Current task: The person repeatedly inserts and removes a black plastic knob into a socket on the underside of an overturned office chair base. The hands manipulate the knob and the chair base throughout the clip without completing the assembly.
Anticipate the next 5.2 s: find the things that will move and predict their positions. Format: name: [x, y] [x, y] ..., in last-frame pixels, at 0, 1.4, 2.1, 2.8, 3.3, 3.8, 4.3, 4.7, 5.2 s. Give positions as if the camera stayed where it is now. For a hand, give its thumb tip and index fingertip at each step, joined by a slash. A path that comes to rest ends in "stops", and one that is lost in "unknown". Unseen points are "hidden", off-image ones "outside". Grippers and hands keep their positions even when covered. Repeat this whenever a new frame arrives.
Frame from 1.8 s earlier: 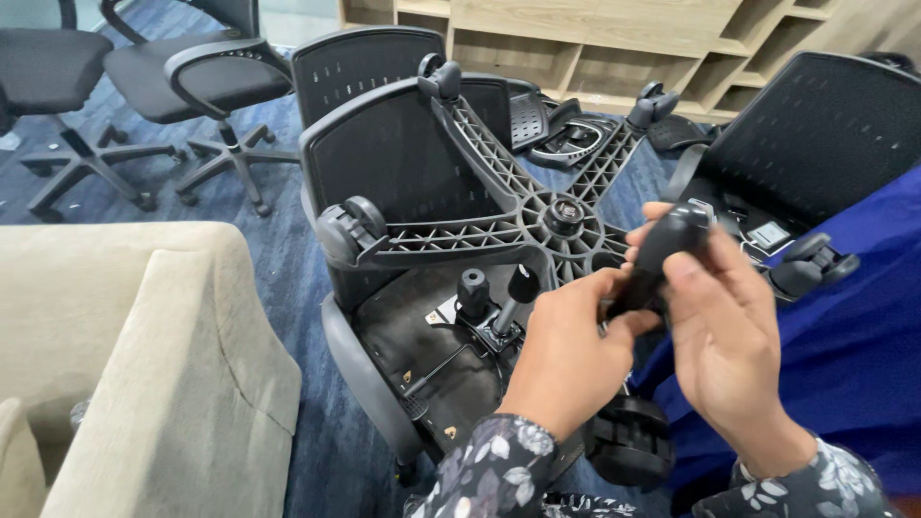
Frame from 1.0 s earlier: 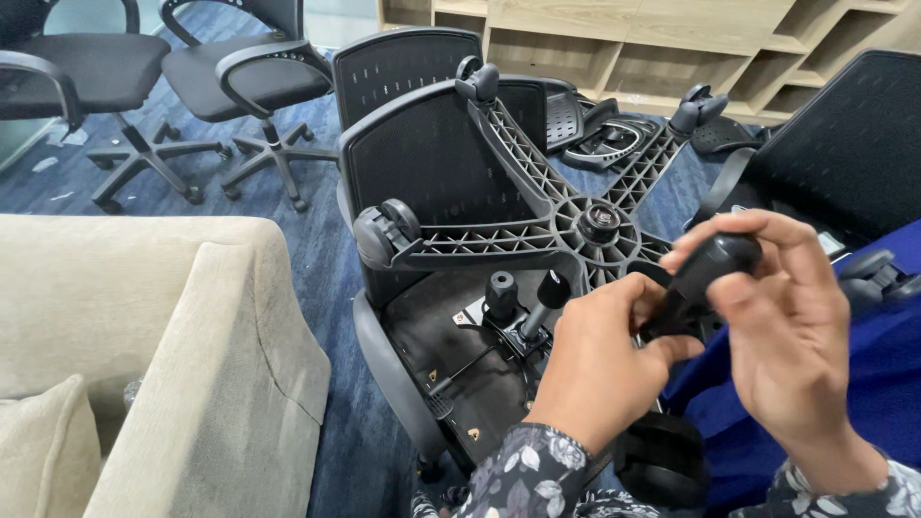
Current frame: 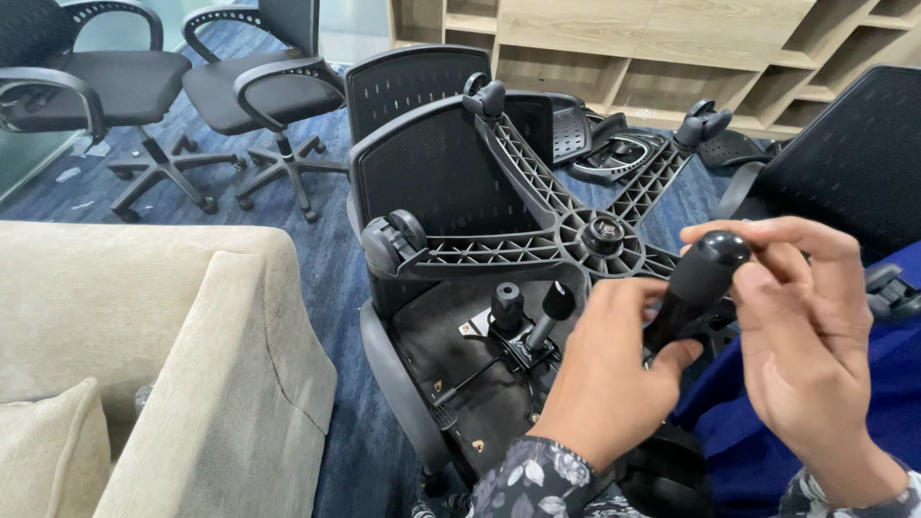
black screwdriver-like handle: [692, 291] [720, 291] [731, 308] [712, 298] [708, 288] [704, 289] [713, 296] [718, 285] [741, 309]
left hand: [698, 349]/[668, 289] [690, 347]/[673, 310] [692, 360]/[697, 317] [682, 350]/[683, 299] [666, 346]/[683, 289] [671, 352]/[688, 277] [708, 351]/[685, 320] [688, 336]/[703, 295] [728, 364]/[692, 319]
right hand: [761, 282]/[755, 243] [768, 270]/[766, 235] [811, 279]/[807, 243] [790, 282]/[759, 249] [769, 265]/[748, 233] [763, 270]/[748, 241] [744, 282]/[760, 250] [765, 272]/[761, 237] [771, 271]/[810, 254]

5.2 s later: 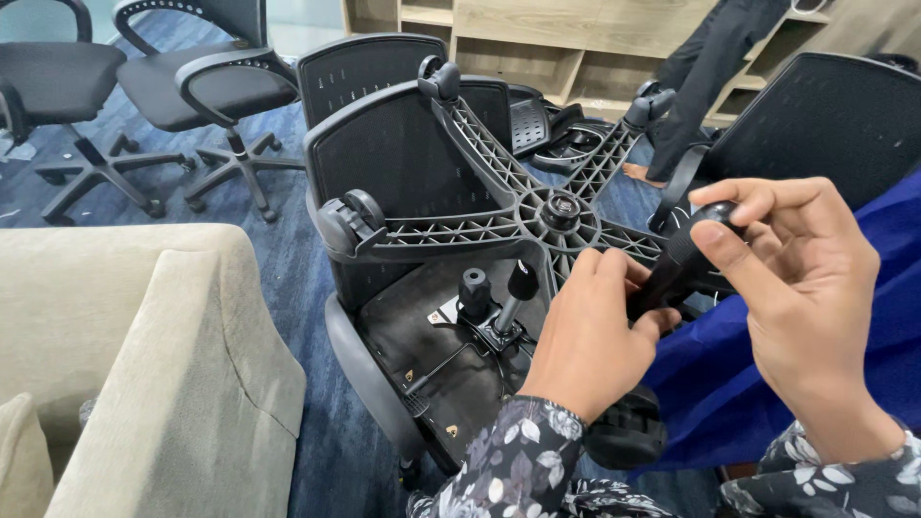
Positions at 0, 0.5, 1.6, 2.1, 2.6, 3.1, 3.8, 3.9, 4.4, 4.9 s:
black screwdriver-like handle: [682, 263] [692, 254] [664, 257] [664, 251] [680, 278] [686, 262] [687, 257] [685, 258] [669, 265] [692, 270]
left hand: [673, 316]/[641, 279] [655, 305]/[660, 258] [675, 307]/[631, 273] [637, 314]/[642, 268] [677, 326]/[644, 294] [645, 312]/[660, 260] [663, 308]/[667, 247] [654, 308]/[665, 258] [706, 311]/[668, 234] [661, 318]/[660, 275]
right hand: [705, 225]/[737, 206] [735, 246]/[727, 204] [711, 245]/[725, 210] [715, 226]/[710, 195] [715, 243]/[701, 225] [760, 244]/[729, 214] [757, 224]/[741, 202] [758, 228]/[729, 214] [723, 243]/[731, 218] [710, 251]/[754, 233]

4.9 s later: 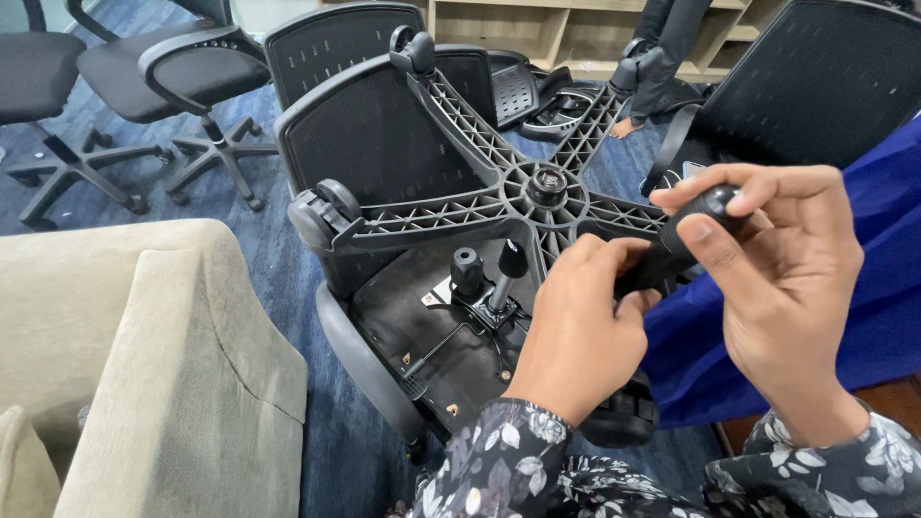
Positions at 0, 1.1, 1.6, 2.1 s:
black screwdriver-like handle: [676, 243] [667, 249] [664, 233] [644, 232]
left hand: [647, 294]/[645, 250] [663, 307]/[600, 277] [650, 305]/[618, 263] [635, 295]/[619, 264]
right hand: [694, 223]/[739, 202] [646, 266]/[664, 206] [662, 237]/[667, 187] [649, 243]/[685, 168]

